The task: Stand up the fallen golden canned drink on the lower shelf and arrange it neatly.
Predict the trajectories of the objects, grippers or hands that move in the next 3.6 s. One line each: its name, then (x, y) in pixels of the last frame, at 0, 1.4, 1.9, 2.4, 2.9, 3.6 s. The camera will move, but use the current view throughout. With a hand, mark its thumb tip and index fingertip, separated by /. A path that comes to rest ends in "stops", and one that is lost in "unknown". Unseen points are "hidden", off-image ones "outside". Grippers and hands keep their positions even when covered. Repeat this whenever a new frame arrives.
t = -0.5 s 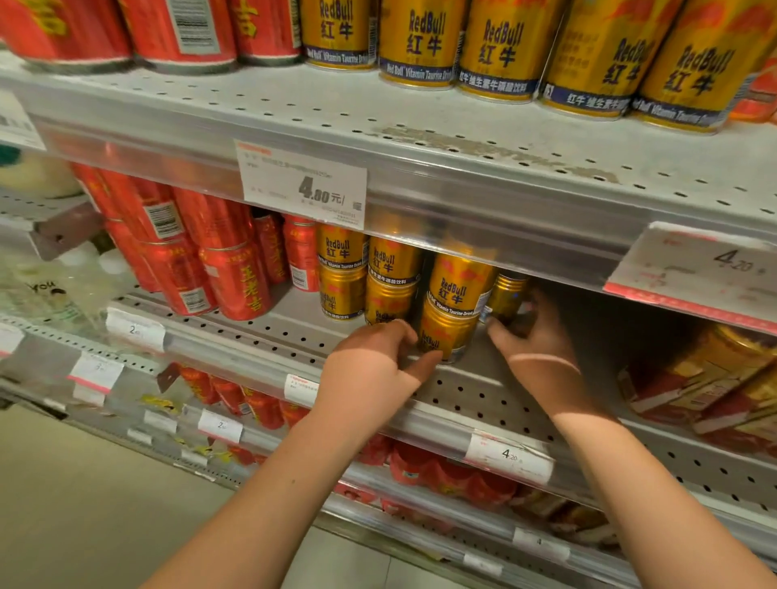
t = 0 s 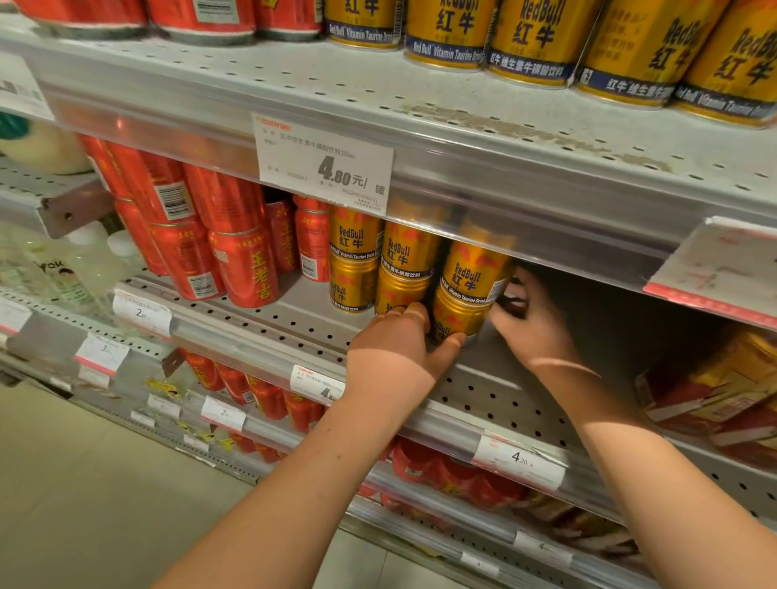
gold Red Bull can: (512, 295) hidden hidden (459, 316) stops
left hand: (460, 330)/(423, 329) (351, 293)/(325, 274) (377, 321)/(372, 327) (700, 93)/(676, 94) (706, 170)/(619, 168) (675, 284)/(671, 231)
right hand: (482, 300)/(497, 276) (444, 328)/(477, 311) (462, 349)/(471, 332) outside outside outside

